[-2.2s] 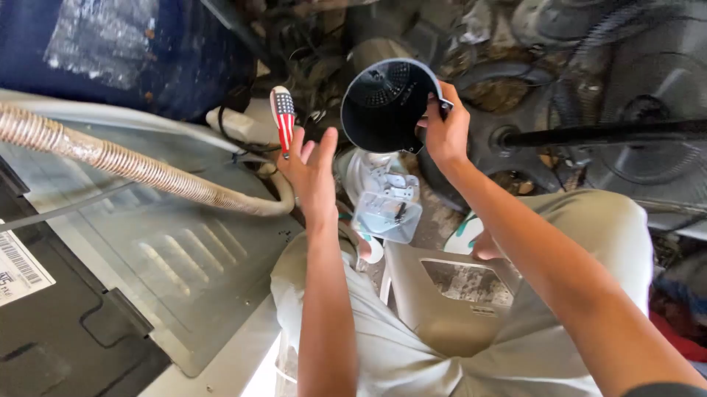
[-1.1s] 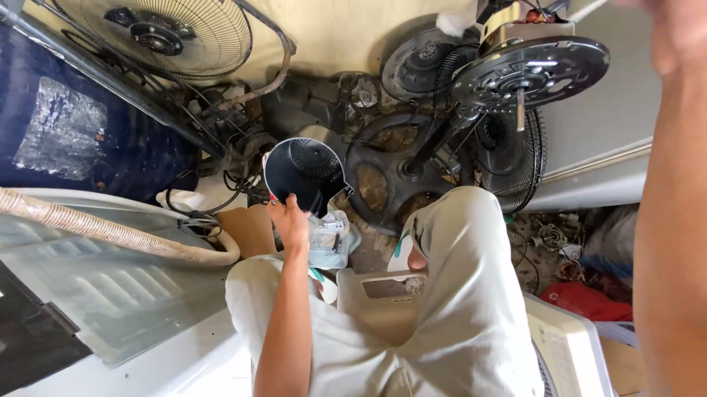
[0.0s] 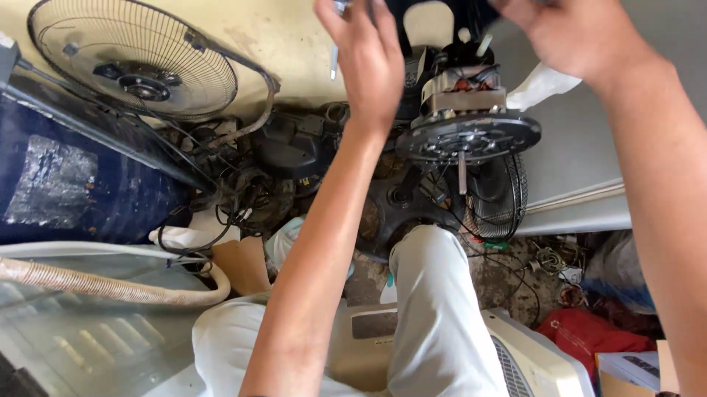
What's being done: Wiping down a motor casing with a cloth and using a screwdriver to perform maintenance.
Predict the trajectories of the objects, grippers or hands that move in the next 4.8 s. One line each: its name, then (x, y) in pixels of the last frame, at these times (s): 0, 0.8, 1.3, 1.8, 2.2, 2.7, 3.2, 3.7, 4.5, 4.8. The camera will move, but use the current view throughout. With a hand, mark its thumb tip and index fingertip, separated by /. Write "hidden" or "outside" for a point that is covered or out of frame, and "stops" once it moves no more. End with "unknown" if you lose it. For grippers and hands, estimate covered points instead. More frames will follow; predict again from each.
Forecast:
black cylindrical motor cover: (436, 20) (469, 59) (473, 70) (463, 63) (469, 71) (451, 63) (460, 69) (449, 71) (474, 73) (468, 70)
flag-patterned screwdriver: (336, 28) (389, 53) (372, 88) hidden hidden hidden hidden hidden (384, 86) (385, 85)
white cloth: (541, 86) (521, 165) (549, 184) (529, 170) (484, 208) (458, 206) (462, 204) (466, 169) (468, 205) (497, 177)
stand fan motor head with round black plate: (466, 132) (465, 136) (475, 138) (471, 137) (452, 141) (438, 133) (443, 138) (440, 138) (464, 134) (469, 135)
left hand: (383, 7)/outside (420, 117)/(393, 66) (368, 121)/(392, 97) (384, 35)/(409, 14) (412, 26)/(433, 32) (393, 27)/(407, 6) (403, 41)/(401, 5) (386, 45)/(406, 22) (376, 144)/(386, 98) (391, 136)/(397, 99)
right hand: (509, 7)/(512, 1) (530, 114)/(538, 40) (549, 130)/(548, 52) (526, 124)/(527, 71) (477, 171)/(477, 155) (466, 161)/(460, 168) (460, 168)/(483, 144) (452, 167)/(459, 159) (466, 167)/(513, 135) (474, 168)/(534, 120)

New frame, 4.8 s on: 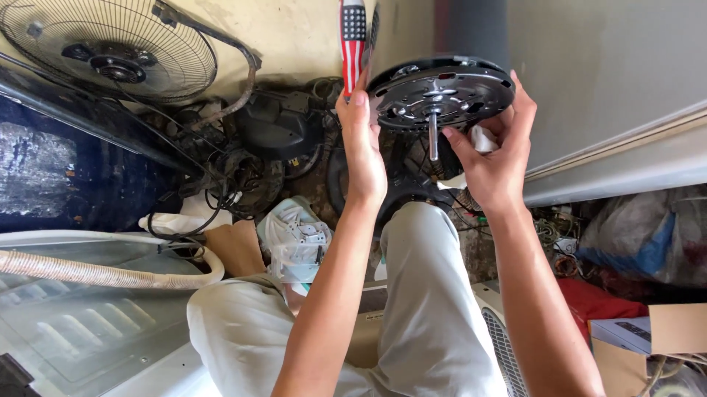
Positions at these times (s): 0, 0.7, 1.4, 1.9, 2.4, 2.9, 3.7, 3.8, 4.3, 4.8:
black cylindrical motor cover: (440, 30) (437, 36) (446, 29) (451, 34) (450, 34) (451, 29) (450, 29) (449, 30) (454, 37) (452, 36)
flag-patterned screwdriver: (352, 50) (351, 65) (365, 58) (366, 50) (365, 51) (368, 50) (364, 56) (361, 54) (362, 49) (364, 58)
white cloth: (477, 146) (466, 184) (483, 185) (489, 183) (486, 174) (483, 170) (495, 158) (489, 147) (476, 183) (487, 175)
left hand: (360, 103)/(369, 67) (356, 121)/(359, 86) (365, 87)/(391, 78) (375, 91)/(387, 67) (374, 87)/(374, 69) (383, 81)/(385, 64) (389, 98)/(383, 74) (418, 107)/(384, 72) (413, 114)/(386, 74) (401, 117)/(386, 76)
right hand: (453, 137)/(510, 80) (478, 112)/(512, 73) (494, 112)/(523, 61) (478, 106)/(523, 58) (485, 92)/(520, 50) (484, 93)/(525, 40) (485, 100)/(524, 60) (465, 115)/(531, 45) (451, 130)/(515, 39) (465, 126)/(528, 31)

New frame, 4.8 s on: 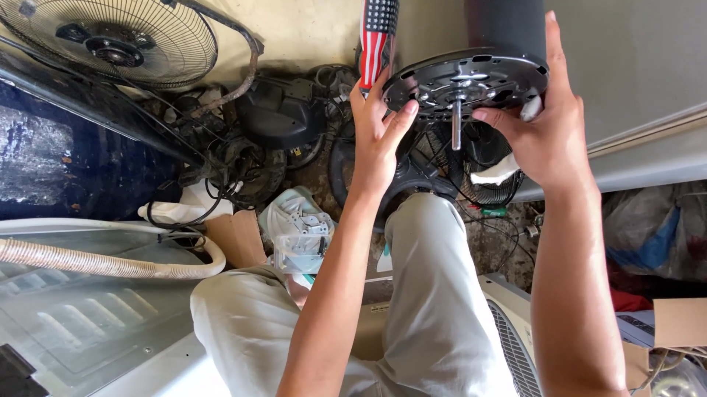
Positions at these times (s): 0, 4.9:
flag-patterned screwdriver: (374, 46) (284, 210)
left hand: (413, 109)/(396, 66) (285, 236)/(286, 228)

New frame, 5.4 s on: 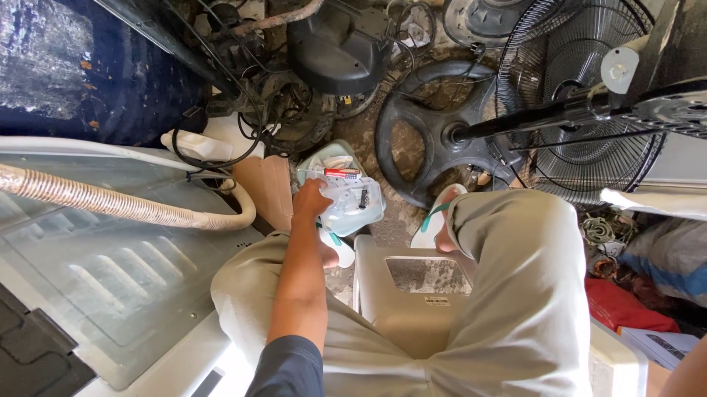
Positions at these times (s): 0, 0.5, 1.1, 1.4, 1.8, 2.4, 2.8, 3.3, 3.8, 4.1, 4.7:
black cylindrical motor cover: hidden (693, 22) outside outside outside outside outside hidden hidden hidden hidden
white cloth: hidden (658, 192) outside (694, 226) (694, 219) outside outside (704, 225) (647, 211) (627, 207) (633, 211)
stand fan motor head with round black plate: hidden (690, 87) outside outside outside outside outside outside outside outside outside
left hand: (329, 201)/(325, 187) (371, 136)/(361, 116) outside outside outside outside (696, 125)/(678, 5) (654, 122)/(643, 35) (617, 123)/(631, 68) (605, 125)/(616, 92) (591, 124)/(592, 82)

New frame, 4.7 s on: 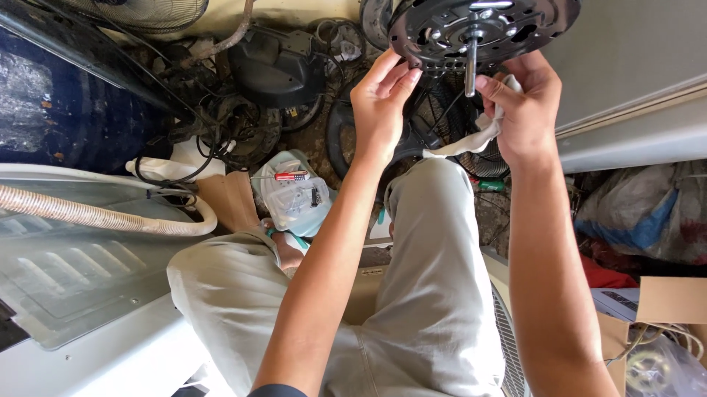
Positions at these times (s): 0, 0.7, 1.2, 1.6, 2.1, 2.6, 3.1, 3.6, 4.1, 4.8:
white cloth: (473, 141) (463, 134) (465, 133) (476, 135) (576, 15) (519, 66) (492, 107) (481, 125) (485, 138) (475, 137)
left hand: (418, 77)/(407, 44) (416, 78)/(408, 58) (464, 80)/outside (460, 61)/outside (459, 62)/outside (458, 63)/outside (455, 66)/outside (431, 76)/(395, 15) (399, 54)/(391, 36) (424, 68)/outside
right hand: (480, 82)/(494, 53) (482, 74)/(490, 79) (481, 73)/(493, 78) (482, 73)/(494, 58) (503, 14)/outside outside (477, 66)/outside (469, 70)/(509, 20) (473, 69)/(509, 25) (479, 57)/(514, 30)

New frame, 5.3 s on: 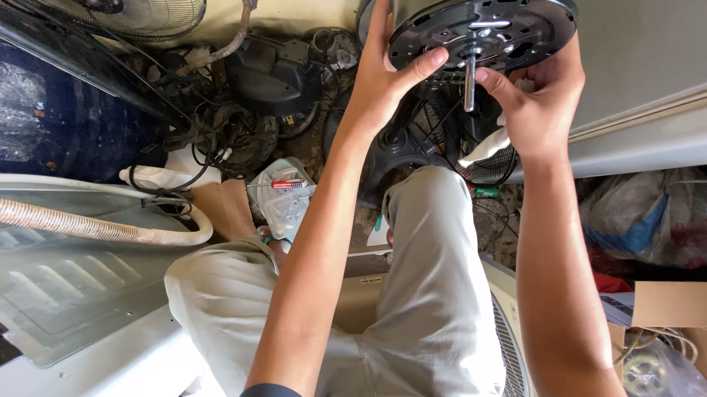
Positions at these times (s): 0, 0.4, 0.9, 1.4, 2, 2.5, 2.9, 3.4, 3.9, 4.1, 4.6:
flag-patterned screwdriver: (286, 184) (286, 184) (286, 184) (286, 184) (286, 184) (286, 184) (286, 184) (286, 184) (286, 184) (283, 179) (274, 165)
white cloth: (488, 146) (489, 139) (491, 164) (288, 171) (242, 176) (248, 172) (233, 158) (230, 149) (238, 159) (241, 162) (247, 169)
small clear plastic parts container: (288, 206) (288, 206) (288, 206) (288, 206) (288, 206) (288, 206) (288, 206) (288, 206) (288, 206) (288, 206) (301, 177)
left hand: (442, 61)/outside (441, 65)/outside (389, 136)/(342, 62) (274, 183)/(277, 161) (232, 184)/(234, 178) (240, 177)/(246, 173) (214, 166)/(230, 163) (231, 154)/(239, 159) (213, 132)/(226, 137) (251, 148)/(254, 150) (269, 172)/(278, 169)
right hand: (476, 72)/(521, 29) (484, 72)/(534, 14) (540, 112)/(551, 74) (335, 148)/(329, 153) (315, 192)/(320, 190) (309, 199)/(315, 194) (320, 200)/(326, 199) (286, 188)/(300, 192) (294, 178)/(295, 179) (335, 191)/(340, 189) (334, 189)/(339, 184)

